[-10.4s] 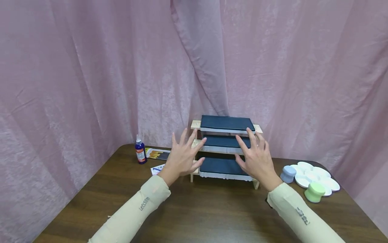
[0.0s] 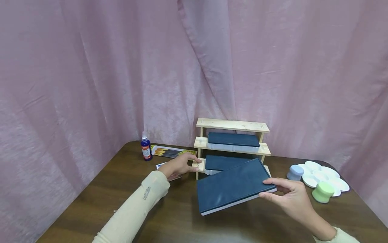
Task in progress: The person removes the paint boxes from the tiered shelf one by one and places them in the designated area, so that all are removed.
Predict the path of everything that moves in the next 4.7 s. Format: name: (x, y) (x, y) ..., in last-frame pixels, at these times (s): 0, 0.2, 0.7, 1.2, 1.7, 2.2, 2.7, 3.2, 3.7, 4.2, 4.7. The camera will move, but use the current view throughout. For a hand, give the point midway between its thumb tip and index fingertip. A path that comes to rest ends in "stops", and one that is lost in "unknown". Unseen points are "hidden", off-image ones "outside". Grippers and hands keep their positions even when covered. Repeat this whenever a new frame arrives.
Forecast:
wide flat paint box with dark teal lid: (235, 186) (233, 190) (233, 192) (233, 192) (231, 196) (229, 197) (227, 198) (226, 201) (223, 202) (222, 201) (220, 200)
right hand: (259, 189) (258, 191) (255, 193) (253, 192) (254, 192) (251, 195) (250, 199) (246, 203) (244, 205) (242, 203) (240, 203)

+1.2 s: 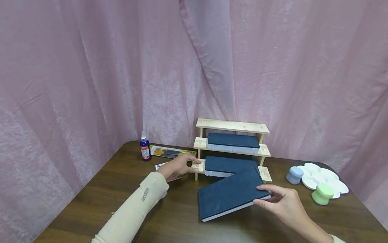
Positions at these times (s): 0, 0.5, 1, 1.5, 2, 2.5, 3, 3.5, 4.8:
wide flat paint box with dark teal lid: (233, 194) (231, 197) (229, 198) (227, 200) (225, 202) (223, 204) (221, 203) stops
right hand: (253, 194) (254, 194) (251, 197) (250, 200) (246, 204) (243, 206) (241, 204) stops

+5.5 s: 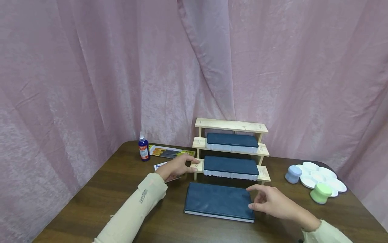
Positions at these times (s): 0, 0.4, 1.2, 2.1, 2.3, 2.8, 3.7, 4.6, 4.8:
right hand: (244, 197) (248, 187) (256, 169) (256, 155) (254, 151) (249, 146) (245, 144) stops

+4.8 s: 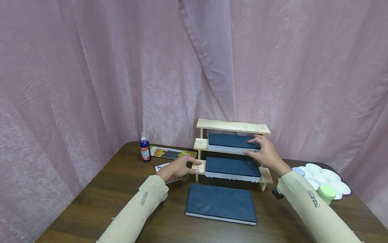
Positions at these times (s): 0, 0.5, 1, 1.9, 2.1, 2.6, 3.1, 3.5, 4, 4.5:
narrow white paint box with dark teal lid: (234, 143) (235, 144) (235, 145) (240, 148) (243, 149) (248, 151) (254, 153) (260, 156) (270, 159) (278, 164)
right hand: (244, 147) (245, 148) (246, 148) (252, 152) (255, 152) (260, 155) (266, 157) (274, 160) (285, 163) (294, 168)

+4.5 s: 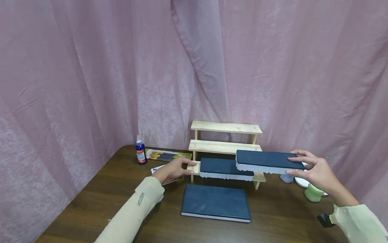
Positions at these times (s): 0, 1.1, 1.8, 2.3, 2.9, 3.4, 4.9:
narrow white paint box with dark teal lid: (269, 162) (281, 173) (286, 183) (285, 188) (285, 193) (284, 198) (281, 201)
right hand: (285, 165) (299, 177) (303, 186) (303, 191) (303, 195) (301, 198) (298, 203)

